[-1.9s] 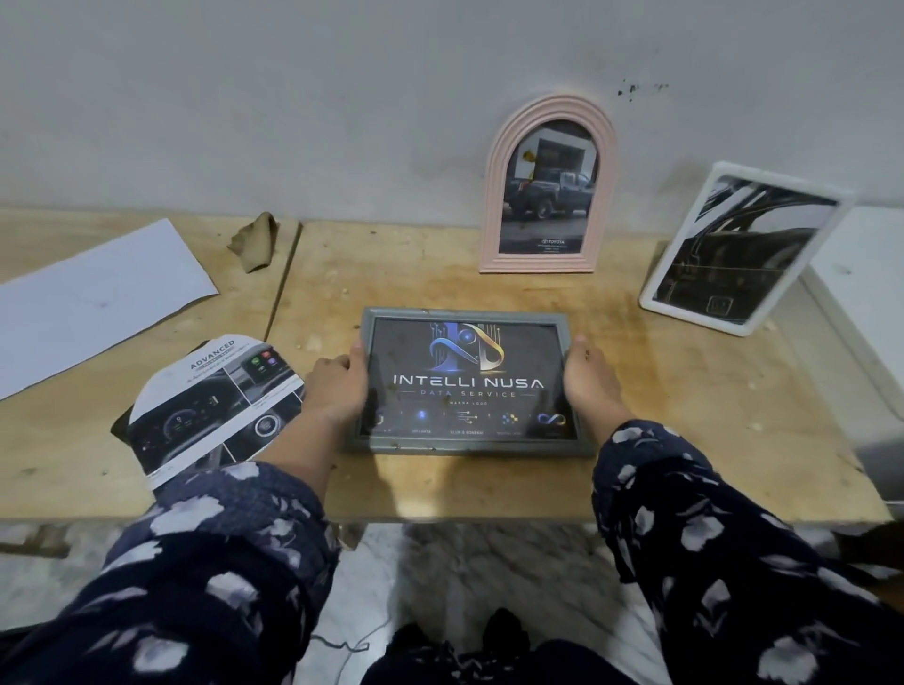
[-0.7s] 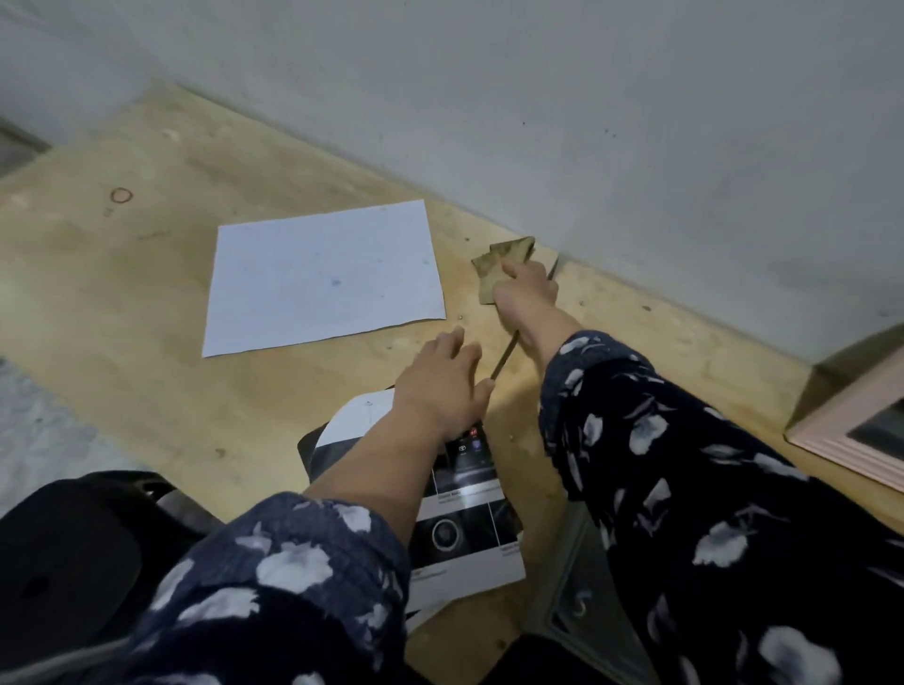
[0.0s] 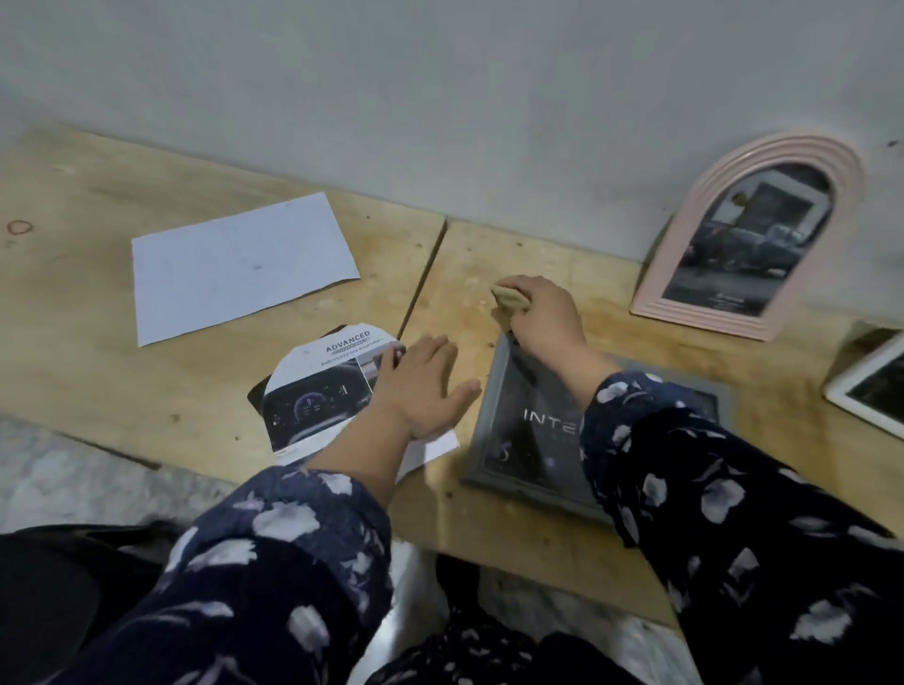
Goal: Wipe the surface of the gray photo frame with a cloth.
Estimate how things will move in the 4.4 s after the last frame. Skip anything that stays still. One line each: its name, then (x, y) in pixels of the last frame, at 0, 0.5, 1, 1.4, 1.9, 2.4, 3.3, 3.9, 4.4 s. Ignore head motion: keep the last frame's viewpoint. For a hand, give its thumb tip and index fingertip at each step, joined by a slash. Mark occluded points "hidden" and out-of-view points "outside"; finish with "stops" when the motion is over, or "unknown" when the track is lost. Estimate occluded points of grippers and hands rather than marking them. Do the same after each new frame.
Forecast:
small tan cloth: (508, 298) (498, 348) (489, 442) (544, 380) (518, 411) (549, 402) (557, 471) (555, 402) (574, 476)
left hand: (479, 379)/(454, 340) (499, 489)/(475, 405) (497, 488)/(476, 407) (514, 495)/(481, 403) (518, 490)/(481, 408) (517, 491)/(495, 415) (522, 490)/(498, 433) (524, 405)/(528, 355) (523, 404)/(532, 353)
right hand: (517, 313)/(494, 286) (532, 347)/(498, 332) (512, 456)/(476, 425) (556, 387)/(524, 372) (532, 409)/(507, 399) (559, 406)/(529, 400) (577, 465)/(543, 467) (573, 408)/(545, 398) (597, 471)/(562, 469)

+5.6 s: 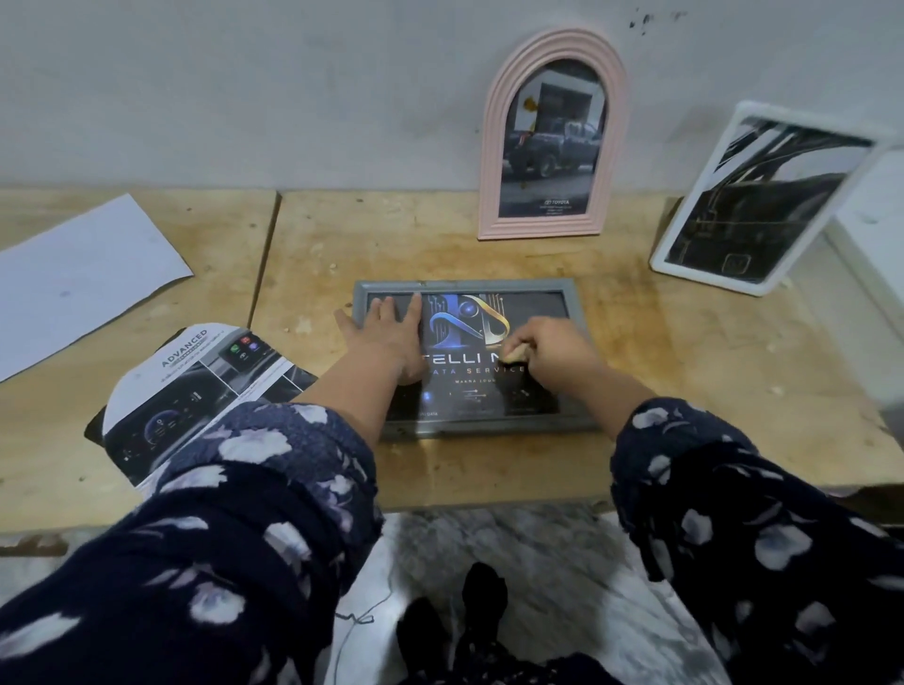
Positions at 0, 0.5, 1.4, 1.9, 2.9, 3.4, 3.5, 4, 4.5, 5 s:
small tan cloth: (514, 353) (490, 330) (539, 288) (537, 355) (570, 283) (585, 349) (587, 361) (601, 401) (609, 422) (586, 417)
left hand: (426, 361)/(415, 288) (471, 374)/(451, 285) (523, 386)/(507, 281) (522, 385)/(501, 293) (561, 377)/(546, 280) (559, 378)/(541, 288) (558, 378)/(540, 289) (557, 375)/(539, 289) (568, 367)/(566, 284) (378, 414)/(368, 365)
right hand: (539, 353)/(503, 361) (505, 331)/(479, 329) (563, 291)/(534, 280) (552, 367)/(534, 358) (589, 292)/(562, 281) (606, 358)/(577, 347) (605, 371)/(577, 360) (621, 424)/(592, 393) (616, 440)/(599, 411) (606, 430)/(588, 407)

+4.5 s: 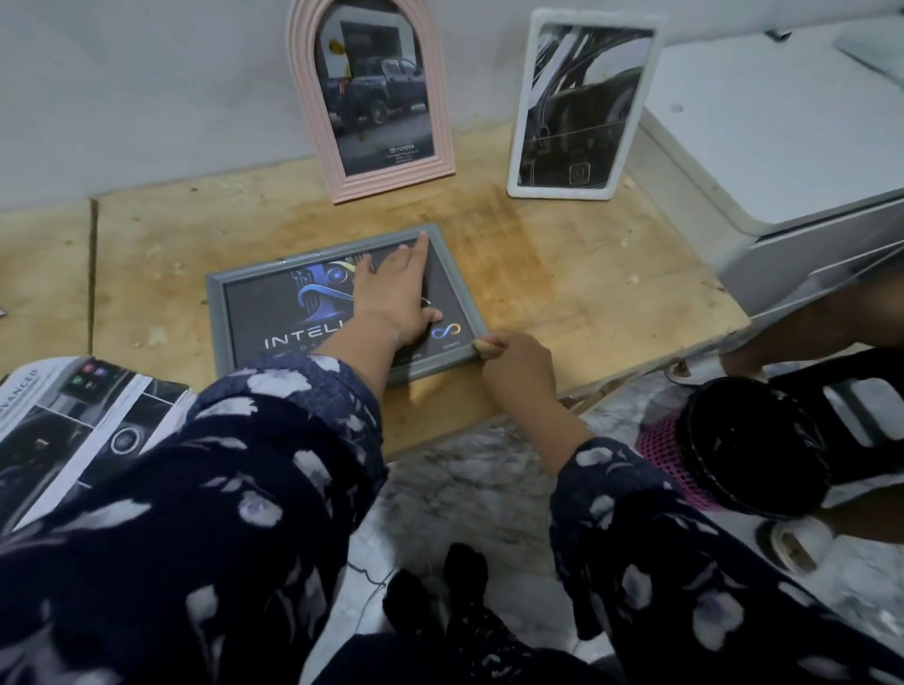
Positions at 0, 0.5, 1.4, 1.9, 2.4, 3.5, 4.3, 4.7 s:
gray rectangular photo frame: (340, 316) (340, 316) (340, 316) (340, 316) (340, 316) (340, 316) (340, 316) (349, 333)
small tan cloth: (487, 346) (466, 348) (327, 398) (256, 419) (244, 456) (336, 349) (330, 268) (251, 208)
left hand: (442, 306)/(418, 225) (251, 403)/(225, 356) (180, 390)/(179, 370) (175, 386)/(178, 365) (152, 379)/(171, 377) (275, 391)/(244, 365) (301, 284)/(278, 301) (211, 295)/(173, 284)
right hand: (496, 360)/(479, 339) (485, 354)/(468, 338) (336, 392)/(334, 383) (264, 420)/(258, 410) (236, 433)/(220, 432) (335, 333)/(334, 313) (331, 251)/(331, 238) (263, 215)/(238, 210)

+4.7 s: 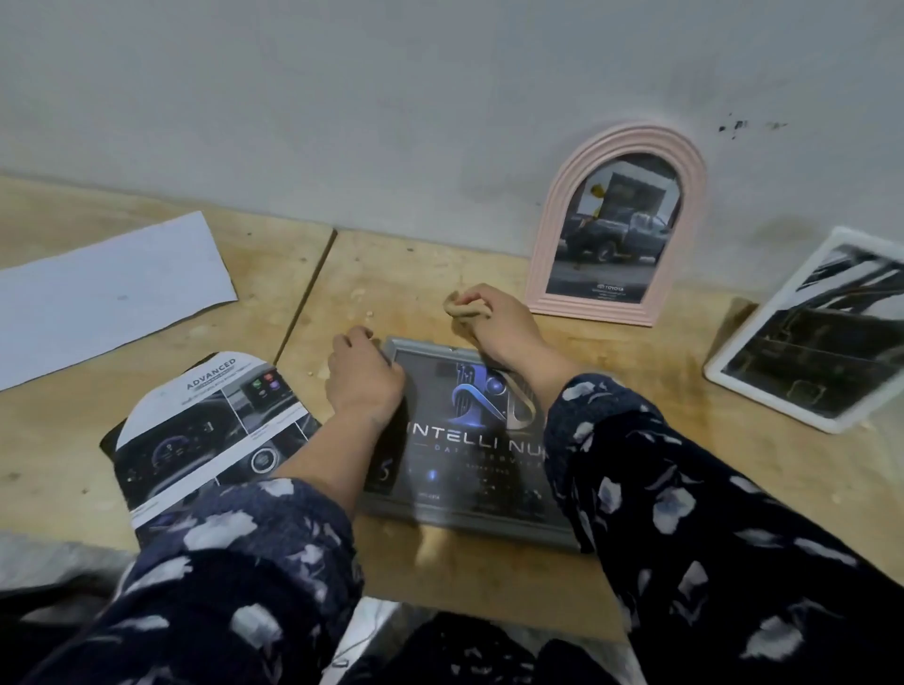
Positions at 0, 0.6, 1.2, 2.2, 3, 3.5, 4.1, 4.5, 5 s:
gray rectangular photo frame: (484, 438) (483, 441) (491, 444) (493, 445) (459, 421) (257, 395) (122, 362) (277, 247) (386, 215)
small tan cloth: (465, 308) (409, 324) (417, 331) (579, 369) (605, 388) (404, 306) (340, 325) (301, 337) (301, 337)
left hand: (393, 361)/(369, 336) (403, 364)/(386, 350) (406, 364)/(388, 351) (413, 368)/(387, 350) (342, 334)/(336, 333) (4, 379)/(48, 379) outside (71, 177)/(90, 172) (247, 142)/(263, 146)
right hand: (471, 318)/(453, 305) (406, 337)/(401, 341) (430, 332)/(411, 333) (600, 367)/(584, 370) (625, 365)/(601, 376) (415, 278)/(406, 286) (308, 308)/(300, 315) (411, 204)/(399, 211) (503, 203)/(506, 202)

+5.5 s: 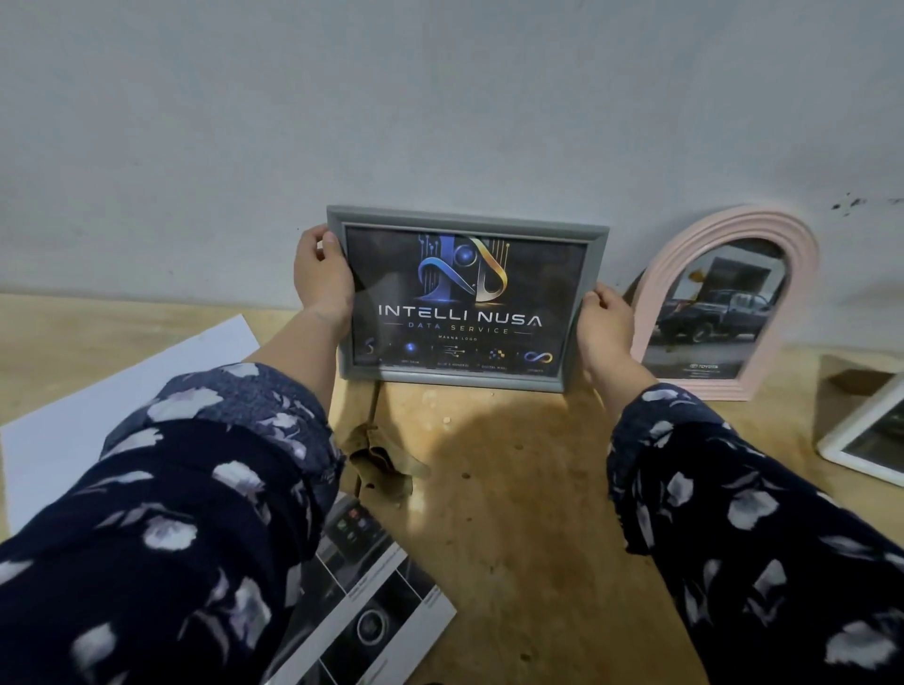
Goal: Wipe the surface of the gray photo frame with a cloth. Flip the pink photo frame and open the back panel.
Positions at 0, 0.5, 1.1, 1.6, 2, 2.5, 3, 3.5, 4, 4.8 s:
pink arched photo frame: (720, 304) (720, 304) (720, 304) (704, 305) (712, 335) (667, 468) (650, 586) (614, 596) (608, 587) (608, 587)
brown arched back panel: hidden hidden hidden hidden hidden hidden (641, 562) (609, 581) (600, 576) (599, 576)
paper with pickup truck photo: (718, 309) (718, 309) (718, 309) (701, 307) (713, 338) (669, 474) hidden hidden hidden hidden
left hand: (322, 237)/(330, 231) (320, 244)/(304, 240) (618, 310)/(594, 290) (655, 333)/(624, 312) (616, 309)/(579, 312) (534, 427)/(513, 402) (509, 549)/(478, 538) (519, 566)/(471, 543) (525, 625)/(489, 587) (549, 575)/(481, 572)
right hand: (596, 295)/(599, 282) (595, 313)/(607, 283) (809, 357)/(806, 320) (796, 335)/(772, 316) (849, 319)/(824, 297) (810, 481)/(777, 442) (702, 647)/(686, 626) outside/(649, 677) (666, 643)/(698, 546) (698, 678)/(689, 555)

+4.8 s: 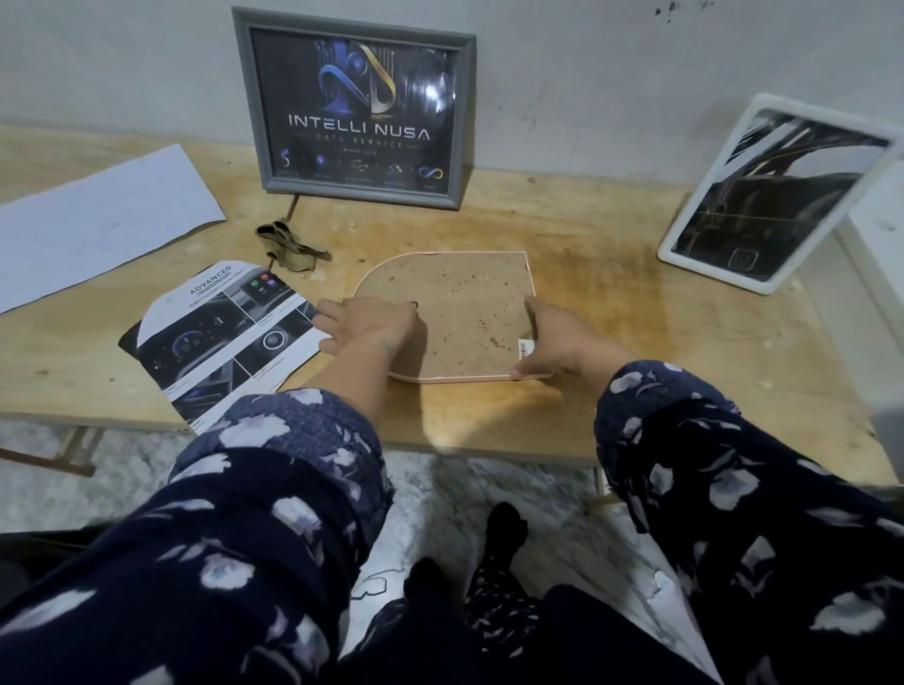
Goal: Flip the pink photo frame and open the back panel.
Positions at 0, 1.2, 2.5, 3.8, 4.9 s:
brown arched back panel: (446, 314) (451, 313) (660, 332) (703, 364) (703, 364)
left hand: (406, 310)/(359, 316) (409, 314)/(367, 317) (611, 331)/(559, 296) (437, 320)/(400, 301) (385, 313)/(366, 300)
right hand: (510, 377)/(523, 308) (511, 376)/(523, 312) (712, 381)/(737, 346) (556, 332)/(549, 313) (525, 316)/(523, 308)

